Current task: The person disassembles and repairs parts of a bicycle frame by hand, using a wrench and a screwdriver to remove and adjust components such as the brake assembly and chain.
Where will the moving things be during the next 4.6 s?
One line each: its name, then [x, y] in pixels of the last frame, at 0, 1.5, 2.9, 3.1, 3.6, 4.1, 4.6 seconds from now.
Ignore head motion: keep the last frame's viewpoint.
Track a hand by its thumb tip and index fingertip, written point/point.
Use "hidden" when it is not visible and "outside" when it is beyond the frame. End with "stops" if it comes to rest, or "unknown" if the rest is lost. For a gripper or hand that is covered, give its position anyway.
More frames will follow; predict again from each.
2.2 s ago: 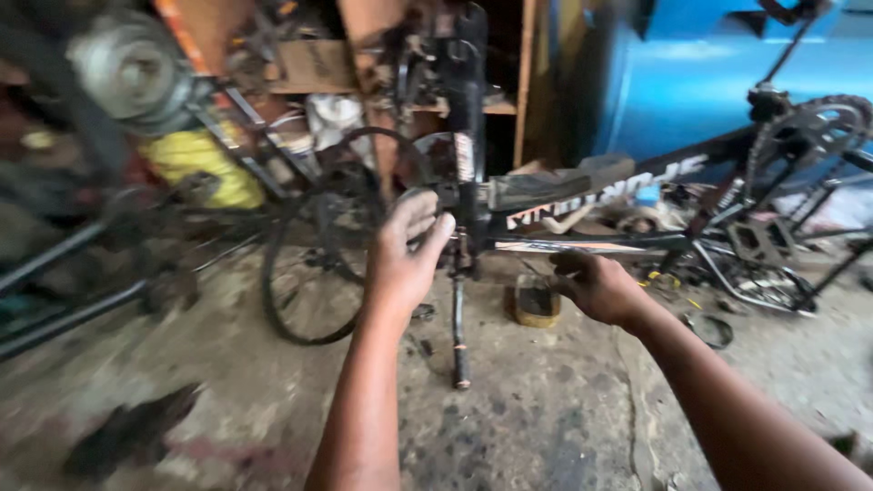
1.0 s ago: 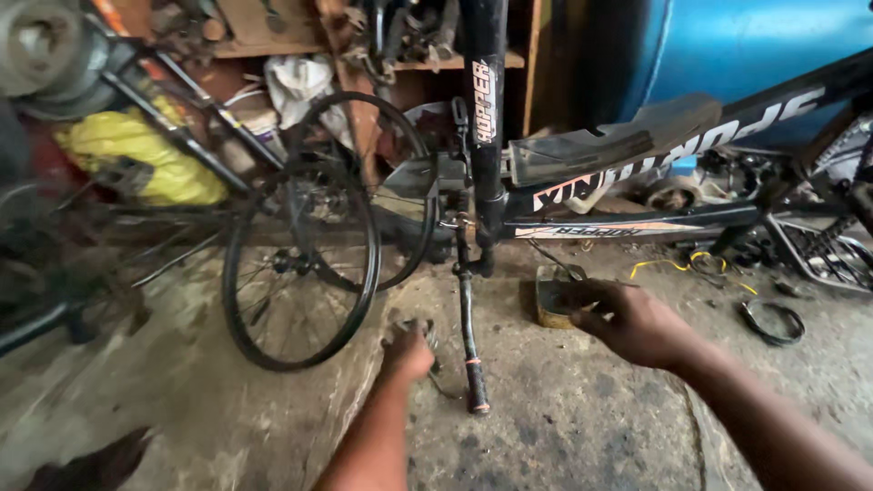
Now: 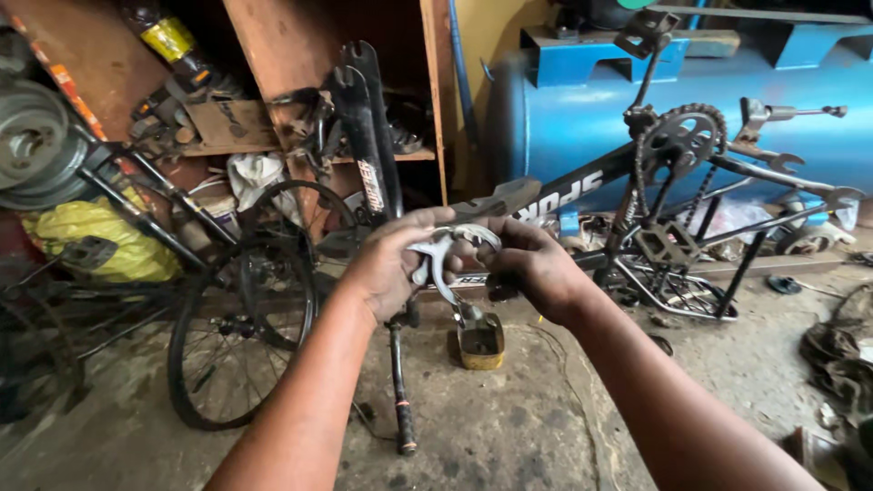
silver brake caliper: [450, 248] [436, 188] [405, 155] [409, 161] [428, 130] [417, 146] [182, 229]
black bicycle frame: [593, 184] [593, 184] [597, 185] [598, 188] [622, 191] [631, 188] [516, 242]
left hand: [428, 227]/[454, 215] [424, 194]/[425, 190] [398, 164]/[392, 155] [401, 173]/[395, 164] [418, 142]/[412, 130] [401, 161]/[393, 147] [170, 255]/[151, 259]
right hand: [493, 257]/[475, 232] [493, 194]/[471, 196] [561, 220]/[579, 186] [560, 221]/[579, 189] [598, 210]/[588, 199] [616, 198]/[603, 201] [495, 242]/[502, 230]

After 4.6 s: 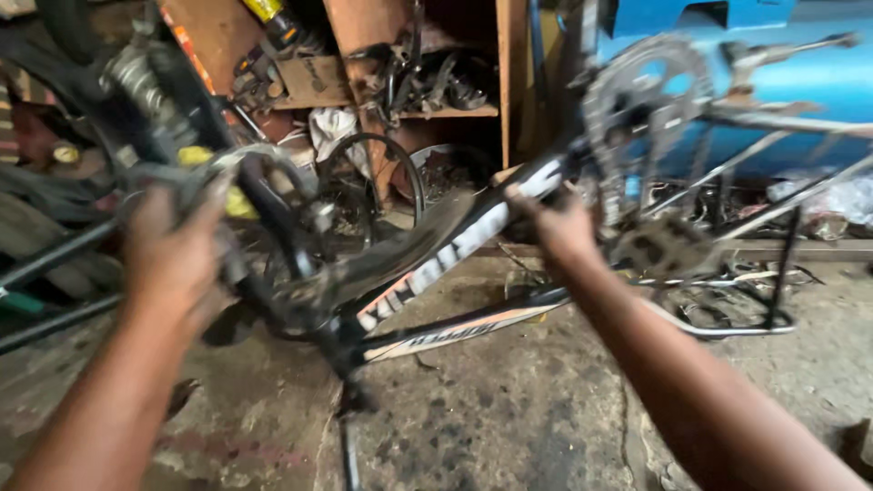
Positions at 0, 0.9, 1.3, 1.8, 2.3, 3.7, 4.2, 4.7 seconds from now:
silver brake caliper: [232, 166] [235, 151] [395, 45] [465, 45] [381, 42] [604, 122] [625, 115] [619, 115]
black bicycle frame: [532, 191] [395, 275] stops
left hand: [223, 187]/[210, 190] [235, 176]/[229, 187] [393, 65]/[396, 65] [449, 69]/[454, 73] [378, 51]/[385, 59] [420, 288]/[409, 293] [430, 295]/[419, 296] [438, 291]/[427, 291]
right hand: [511, 191]/[523, 180] [368, 273]/[383, 289] [451, 70]/[474, 4] [486, 20]/[495, 32] [492, 45]/outside [614, 138]/[632, 133] [638, 129]/[640, 122] [633, 130]/[638, 125]

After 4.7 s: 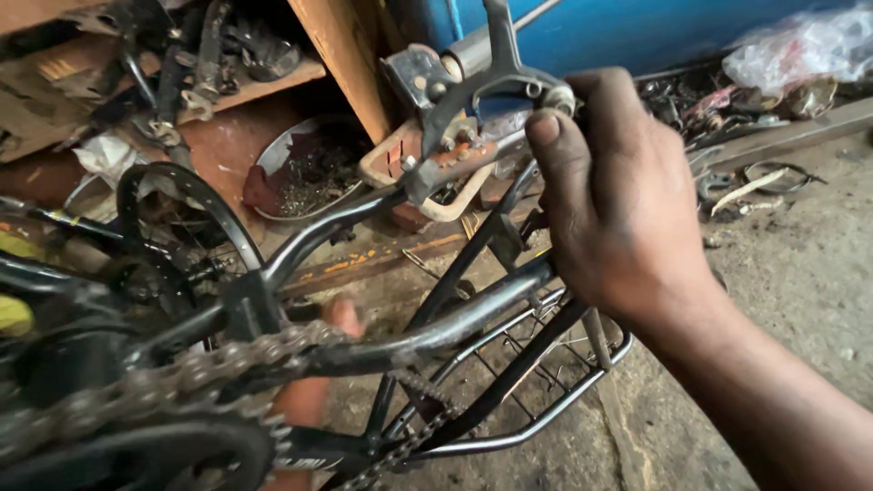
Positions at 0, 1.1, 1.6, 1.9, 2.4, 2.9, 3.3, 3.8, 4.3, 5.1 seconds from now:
silver brake caliper: [511, 82] outside outside outside [792, 164] [727, 224] [708, 242] [628, 281] [631, 290] [630, 291]
loose gray mudguard: hidden hidden outside [629, 292] [836, 14] [806, 98] [760, 174] [706, 236] [735, 212] [701, 201]
bicycle chain: [252, 357] [252, 357] [252, 357] [252, 357] [252, 357] [252, 357] [414, 376] [461, 334] [425, 367] [436, 343]
right hand: [548, 116]/[557, 96] outside unknown

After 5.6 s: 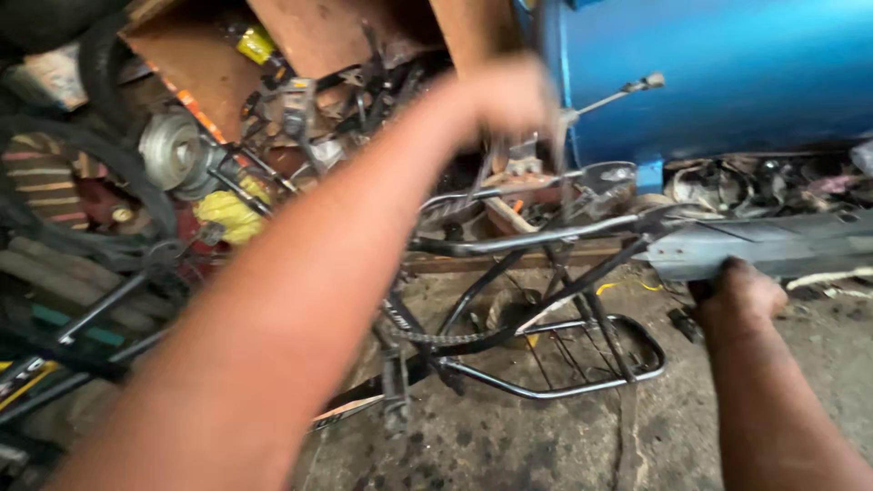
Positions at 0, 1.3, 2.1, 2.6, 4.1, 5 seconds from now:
silver brake caliper: [690, 314] [702, 330] [686, 351] [753, 271] [484, 250] [386, 232]
loose gray mudguard: [764, 250] [805, 248] [645, 273] [590, 331] [297, 466] [297, 466]
bicycle chain: [471, 218] [448, 303] stops
left hand: [544, 172]/[533, 172] outside/[548, 490] [530, 312]/[526, 308] [509, 343]/[505, 353] [469, 265]/[470, 256] [382, 253]/[414, 264]
right hand: [724, 262]/[735, 265] [715, 274]/[715, 277] [645, 306]/[645, 321] [762, 257]/[750, 250] [513, 244]/[489, 229] [411, 227]/[434, 227]

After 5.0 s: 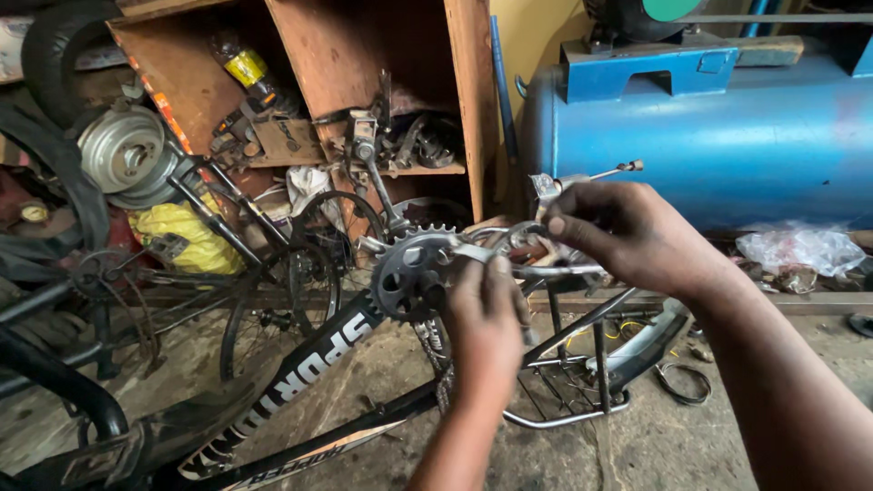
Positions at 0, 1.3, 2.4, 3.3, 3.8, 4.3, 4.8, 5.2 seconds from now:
silver brake caliper: [507, 245] [515, 242] [495, 234] [498, 240] [517, 249] [549, 235] [635, 298] [674, 339]
left hand: [502, 262]/[518, 276] [521, 269]/[523, 230] [497, 256]/[488, 206] [505, 262]/[500, 214] [533, 263]/[531, 219] [541, 256]/[532, 229] [624, 308]/[617, 291] [651, 334]/[672, 324]
right hand: [550, 239]/[552, 244] [545, 246]/[541, 240] [533, 229]/[534, 234] [534, 236]/[539, 240] [545, 226]/[544, 241] [641, 231]/[623, 248] [686, 369]/[686, 299] [701, 380]/[727, 300]

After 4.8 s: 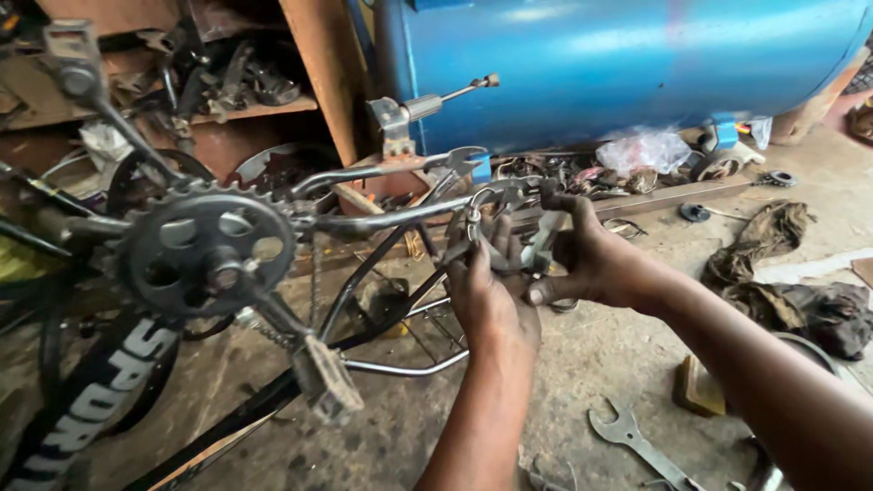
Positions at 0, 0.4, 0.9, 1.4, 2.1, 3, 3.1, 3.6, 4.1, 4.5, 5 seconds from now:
silver brake caliper: [488, 225] [534, 258] [532, 267] [524, 269] [513, 270] [520, 278] [527, 281] [528, 284] [547, 257] [506, 251] [464, 244]
loose gray mudguard: [543, 239] [543, 239] [543, 239] [543, 239] [543, 239] [543, 239] [543, 239] [543, 239] [524, 238] [509, 240] [455, 257]
left hand: [475, 239]/[469, 219] [511, 258]/[531, 244] [517, 282]/[524, 269] [503, 277]/[511, 266] [494, 278]/[511, 273] [515, 282]/[502, 266] [518, 285]/[510, 272] [516, 294]/[509, 281] [476, 299]/[463, 283] [461, 297]/[450, 281] [426, 291]/[416, 278]
right hand: [540, 296]/[541, 217] [559, 297]/[582, 209] [561, 299]/[571, 265] [550, 271]/[554, 270] [534, 255]/[524, 246] [550, 271]/[574, 262] [553, 293]/[574, 275] [556, 322]/[559, 267] [554, 274]/[572, 237] [513, 272]/[529, 227] [479, 273]/[471, 222]

